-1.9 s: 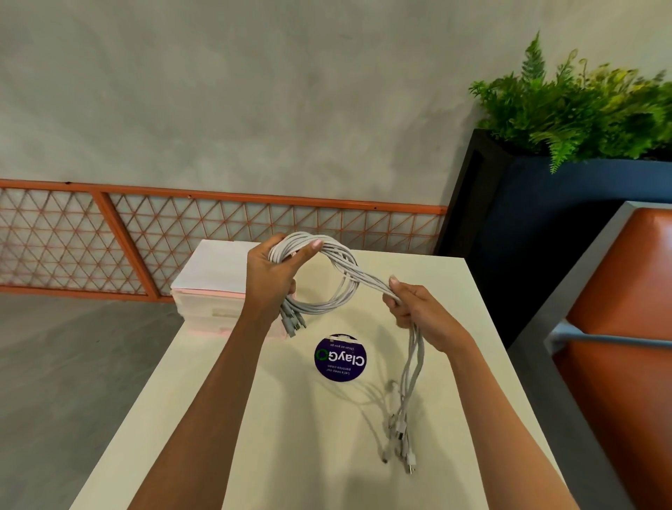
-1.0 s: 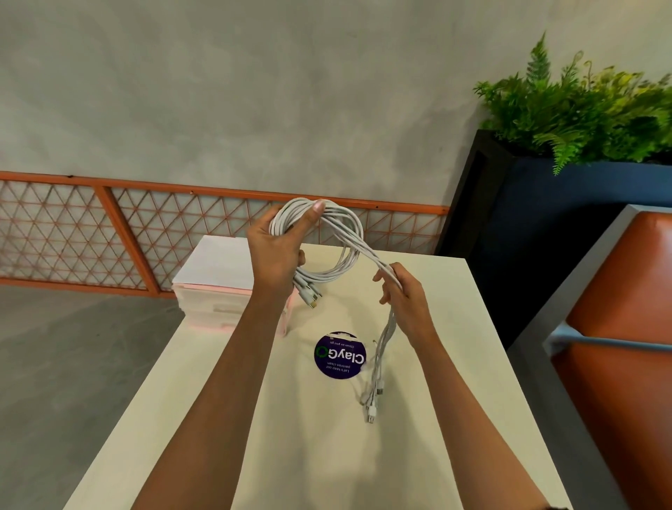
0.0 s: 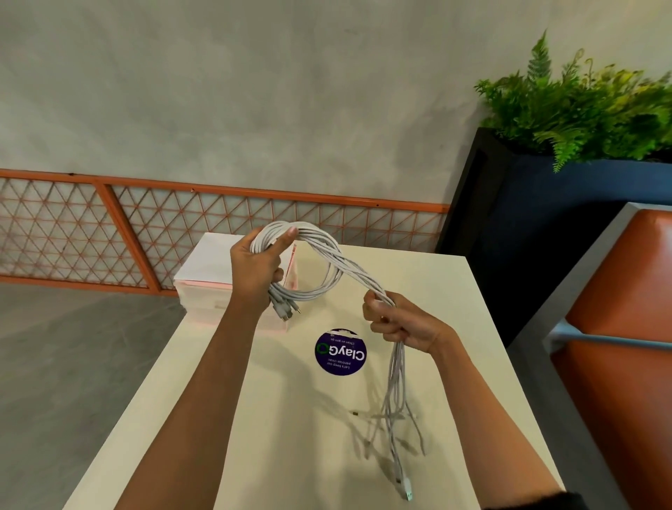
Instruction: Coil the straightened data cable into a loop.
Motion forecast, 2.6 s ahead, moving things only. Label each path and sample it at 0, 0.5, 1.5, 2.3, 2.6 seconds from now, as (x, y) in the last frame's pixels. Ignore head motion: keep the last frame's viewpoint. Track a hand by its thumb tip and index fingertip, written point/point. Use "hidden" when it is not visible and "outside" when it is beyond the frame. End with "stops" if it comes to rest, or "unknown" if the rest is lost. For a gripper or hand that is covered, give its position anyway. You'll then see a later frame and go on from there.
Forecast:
bundle of white data cables: (338, 261) (327, 236) (309, 241) (305, 245) (307, 249)
left hand: (294, 228)/(285, 235) (279, 189)/(265, 196) (257, 199)/(242, 209) (256, 203)/(241, 216) (256, 209)/(244, 219)
right hand: (361, 295)/(379, 308) (378, 317)/(372, 324) (387, 336)/(397, 328) (411, 340)/(426, 339) (425, 342)/(429, 336)

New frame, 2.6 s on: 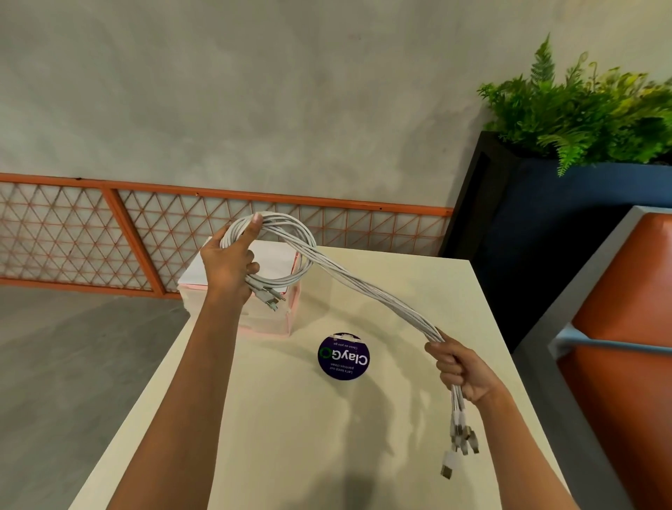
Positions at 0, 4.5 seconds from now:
bundle of white data cables: (310, 253) (373, 302)
left hand: (259, 214)/(247, 224) (343, 291)/(346, 300)
right hand: (428, 348)/(433, 341) (349, 310)/(364, 321)

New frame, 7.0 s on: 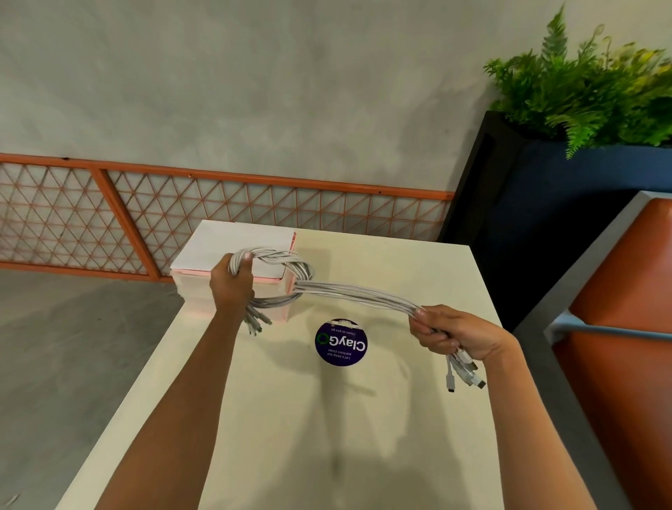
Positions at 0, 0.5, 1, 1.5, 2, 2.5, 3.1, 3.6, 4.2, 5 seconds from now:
bundle of white data cables: (302, 282) (318, 273) (347, 262) (363, 275) (363, 275) (381, 272) (368, 278) (341, 269) (339, 266) (342, 250)
left hand: (249, 252)/(250, 261) (284, 228)/(283, 231) (331, 244)/(332, 247) (335, 248)/(333, 253) (319, 248)/(323, 256) (329, 263)/(340, 281) (345, 248)/(330, 263) (310, 231)/(297, 252) (302, 227)/(287, 246) (306, 205)/(293, 216)
right hand: (412, 306)/(429, 329) (382, 351)/(375, 350) (351, 262)/(351, 257) (374, 253)/(357, 274) (335, 278)/(354, 282) (362, 272)/(387, 275) (351, 302)/(350, 276) (340, 291)/(350, 288) (367, 269)/(374, 303) (384, 284)/(371, 299)

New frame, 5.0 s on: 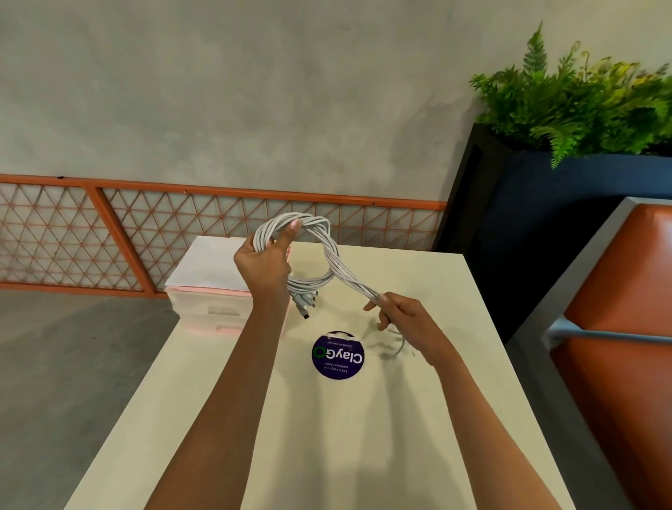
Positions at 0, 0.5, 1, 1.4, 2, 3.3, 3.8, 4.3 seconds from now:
bundle of white data cables: (335, 263) (338, 272) (318, 266) (316, 268) (319, 275) (347, 283) (385, 303) (384, 302)
left hand: (298, 220)/(285, 231) (297, 227)/(282, 238) (276, 222)/(262, 236) (275, 226)/(261, 242) (277, 231)/(256, 249) (306, 255)/(293, 265) (345, 277)/(335, 286) (344, 275)/(336, 282)
right hand: (378, 296)/(365, 311) (387, 310)/(383, 317) (367, 312)/(359, 302) (383, 320)/(382, 328) (390, 343)/(380, 336) (453, 282)/(451, 316) unknown

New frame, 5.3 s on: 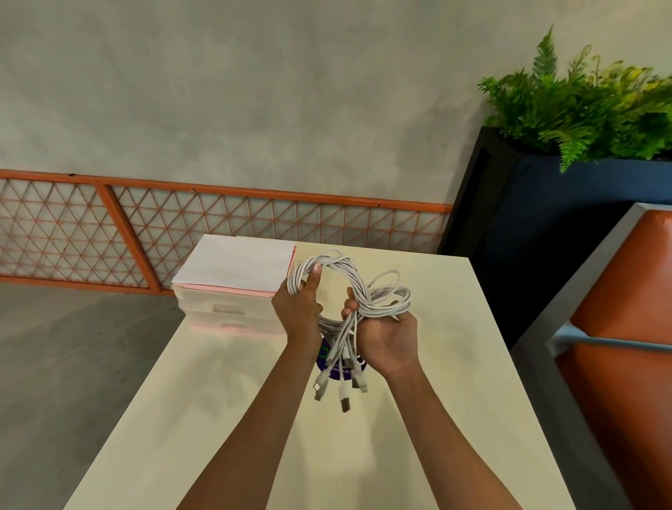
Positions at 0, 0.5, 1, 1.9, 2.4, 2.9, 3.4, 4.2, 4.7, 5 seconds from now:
bundle of white data cables: (362, 299) (361, 296) (344, 300) (321, 289) (330, 281) (351, 289) (353, 284) (366, 297) (363, 311) (368, 322)
left hand: (318, 266)/(315, 273) (321, 264)/(319, 270) (313, 265)/(308, 271) (282, 264)/(277, 280) (286, 246)/(283, 257) (316, 253)/(313, 255) (318, 250)/(315, 262) (301, 251)/(309, 289) (311, 256)/(324, 293) (335, 284)/(343, 282)
right hand: (377, 299)/(353, 290) (341, 312)/(344, 295) (331, 320)/(332, 340) (364, 296)/(379, 322) (371, 348)/(373, 368) (351, 302)/(366, 256) (369, 287)/(360, 278) (387, 266)/(363, 283) (386, 259)/(382, 295) (387, 260)/(392, 298)

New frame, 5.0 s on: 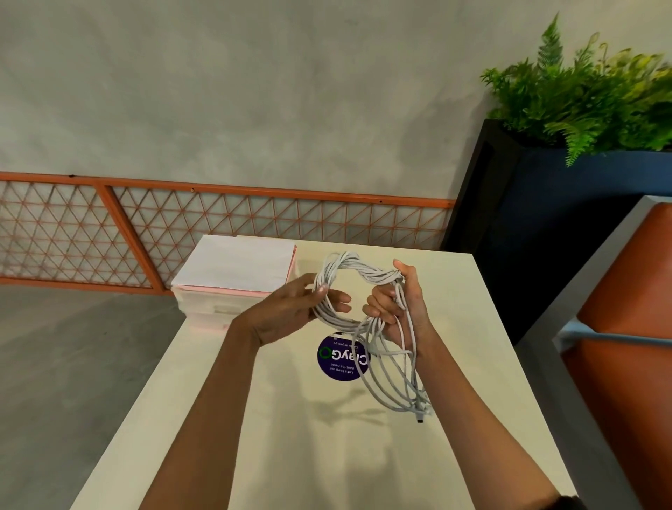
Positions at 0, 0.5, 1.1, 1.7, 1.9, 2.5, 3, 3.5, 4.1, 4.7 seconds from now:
bundle of white data cables: (370, 324) (373, 332) (369, 334) (354, 314) (350, 305) (344, 297) (351, 303) (351, 307) (362, 298) (369, 268)
left hand: (335, 286)/(343, 284) (361, 285)/(358, 255) (361, 280)/(359, 271) (338, 284)/(330, 277) (334, 277)/(324, 270) (303, 267)/(299, 265) (330, 291)/(316, 254) (325, 284)/(333, 273) (320, 286)/(291, 286) (366, 276)/(366, 282)
right hand: (388, 261)/(393, 299) (386, 267)/(394, 302) (371, 293)/(374, 306) (342, 333)/(345, 342) (328, 328)/(353, 326) (361, 287)/(379, 317) (364, 301)/(376, 321) (373, 302)/(372, 324) (381, 295)/(382, 321) (372, 297)/(356, 302)

